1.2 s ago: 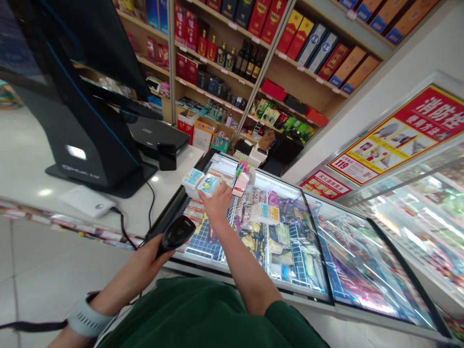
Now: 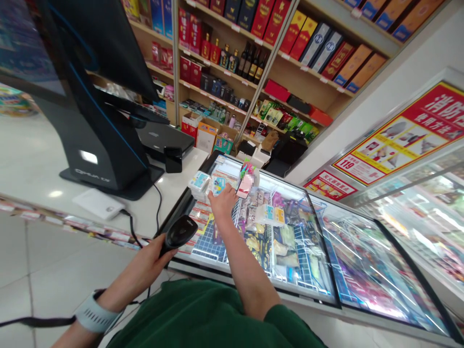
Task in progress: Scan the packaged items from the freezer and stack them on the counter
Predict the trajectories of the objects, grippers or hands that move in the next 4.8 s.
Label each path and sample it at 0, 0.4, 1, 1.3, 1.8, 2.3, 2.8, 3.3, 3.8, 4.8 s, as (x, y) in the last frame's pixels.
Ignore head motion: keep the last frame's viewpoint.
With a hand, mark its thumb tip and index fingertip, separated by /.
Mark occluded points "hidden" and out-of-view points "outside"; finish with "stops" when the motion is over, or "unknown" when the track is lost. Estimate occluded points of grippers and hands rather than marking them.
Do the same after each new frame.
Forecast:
black handheld barcode scanner: (180, 233) (186, 228) (221, 234) (230, 240) (240, 247) (214, 246) (195, 236) (182, 235) (175, 238) (217, 230)
clear packet with blue label: (219, 185) (235, 194) (246, 214) (243, 218) (253, 222) (284, 216) stops
clear packet with purple label: hidden (216, 188) (216, 188) (216, 188) (216, 188) (216, 188) (216, 188) (216, 188) (215, 189) (244, 204)
left hand: (178, 246)/(177, 239) (182, 241)/(183, 234) (219, 247)/(218, 234) (228, 256)/(225, 241) (242, 263)/(235, 250) (216, 263)/(209, 249) (196, 251)/(190, 241) (184, 249)/(180, 240) (175, 255)/(171, 244) (216, 246)/(213, 237)
right hand: (212, 192)/(226, 184) (242, 195)/(239, 197) (260, 219)/(252, 220) (259, 223)/(251, 224) (272, 230)/(263, 230) (287, 221)/(292, 220) (285, 219)/(291, 217) (225, 197)/(225, 205) (216, 194)/(219, 201) (255, 212)/(255, 212)

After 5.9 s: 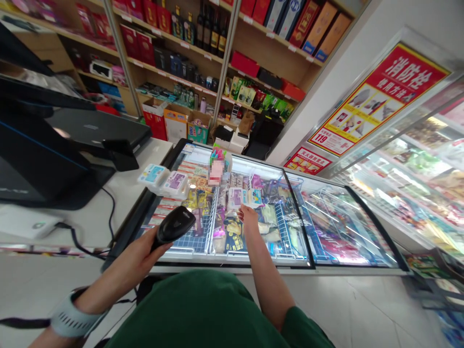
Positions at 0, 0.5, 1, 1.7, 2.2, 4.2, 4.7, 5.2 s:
black handheld barcode scanner: (175, 226) (170, 228) (144, 232) (111, 240) (144, 231) (174, 236) (149, 232) (115, 240)
clear packet with purple label: (176, 182) (176, 182) (176, 182) (173, 183) (197, 188) (257, 196) stops
left hand: (172, 243)/(171, 234) (167, 245)/(165, 237) (142, 249)/(144, 238) (109, 259)/(111, 247) (140, 250)/(141, 238) (169, 256)/(168, 240) (147, 250)/(147, 239) (114, 259)/(116, 249)

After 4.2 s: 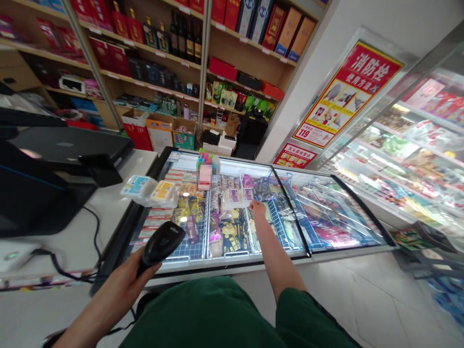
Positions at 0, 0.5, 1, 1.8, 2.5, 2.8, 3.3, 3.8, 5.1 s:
black handheld barcode scanner: (162, 244) (135, 243) (98, 256) (101, 253) (149, 238) (169, 236) (173, 233) (165, 237) (86, 266)
clear packet with yellow label: (164, 191) (164, 191) (164, 191) (164, 192) (190, 198) (198, 204) (210, 202) (234, 196) (234, 196)
left hand: (159, 264)/(157, 248) (134, 261)/(134, 250) (98, 275)/(100, 266) (101, 271)/(102, 261) (144, 255)/(147, 244) (164, 251)/(165, 242) (170, 249)/(170, 238) (163, 254)/(162, 245) (83, 285)/(85, 276)
right hand: (254, 197)/(254, 199) (235, 216)/(233, 222) unknown

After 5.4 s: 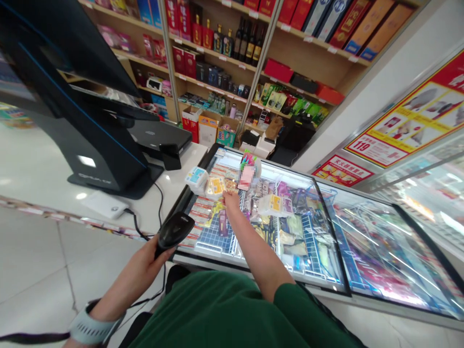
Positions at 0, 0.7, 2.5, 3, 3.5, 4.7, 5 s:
black handheld barcode scanner: (175, 231) (223, 233) (199, 232) (171, 237) (173, 235) (219, 235) (219, 234)
clear packet with yellow label: (222, 189) (243, 201) (288, 205) stops
clear packet with yellow label: hidden (215, 186) (215, 186) (215, 186) hidden (239, 211) (242, 210)
left hand: (175, 246)/(173, 238) (220, 247)/(218, 238) (198, 248)/(195, 238) (170, 254)/(168, 244) (173, 251)/(171, 242) (219, 251)/(214, 240) (219, 249)/(214, 237)

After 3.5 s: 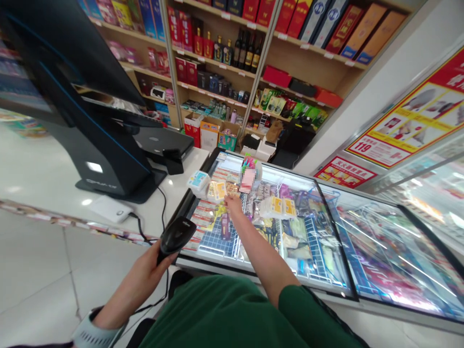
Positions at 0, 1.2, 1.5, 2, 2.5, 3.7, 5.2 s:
black handheld barcode scanner: (176, 237) (221, 236) (221, 235) (219, 232) (214, 232) (185, 233) (213, 236)
clear packet with yellow label: hidden (241, 213) (243, 212) (280, 207) stops
clear packet with yellow label: hidden (229, 193) (229, 193) (229, 193) (229, 193) (228, 191) (258, 213)
left hand: (176, 252)/(174, 243) (221, 251)/(216, 241) (221, 250)/(216, 239) (218, 247)/(213, 240) (214, 247)/(209, 239) (185, 247)/(182, 239) (213, 252)/(209, 244)

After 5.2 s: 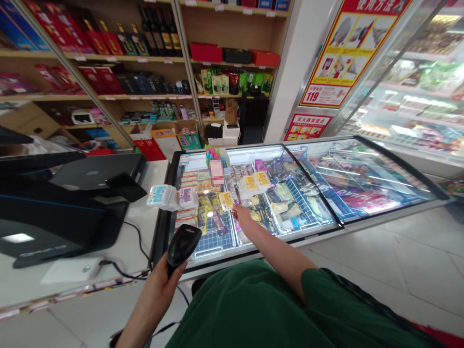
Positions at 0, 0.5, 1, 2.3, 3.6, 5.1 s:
black handheld barcode scanner: (183, 246) (176, 248) (163, 252) (177, 246) (171, 245) (159, 241)
clear packet with purple label: (186, 196) (186, 196) (186, 196) (198, 206) (230, 191) (218, 193)
left hand: (186, 262)/(183, 254) (178, 264)/(174, 255) (165, 266)/(163, 259) (178, 262)/(177, 252) (173, 259)/(171, 251) (158, 258)/(158, 246)
right hand: (232, 203)/(233, 205) (234, 195)/(236, 195) unknown

